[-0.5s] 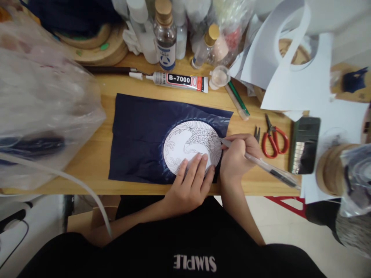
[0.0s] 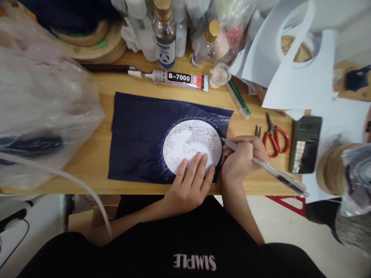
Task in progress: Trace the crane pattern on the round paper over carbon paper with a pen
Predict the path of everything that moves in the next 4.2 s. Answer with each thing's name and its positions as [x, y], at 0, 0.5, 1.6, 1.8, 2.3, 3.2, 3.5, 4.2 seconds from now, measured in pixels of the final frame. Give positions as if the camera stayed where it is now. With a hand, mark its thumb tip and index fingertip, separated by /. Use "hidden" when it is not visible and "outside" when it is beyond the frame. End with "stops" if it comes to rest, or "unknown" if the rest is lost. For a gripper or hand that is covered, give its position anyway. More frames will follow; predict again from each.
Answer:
right hand: [238, 145]/[231, 142] [231, 143]/[222, 140] stops

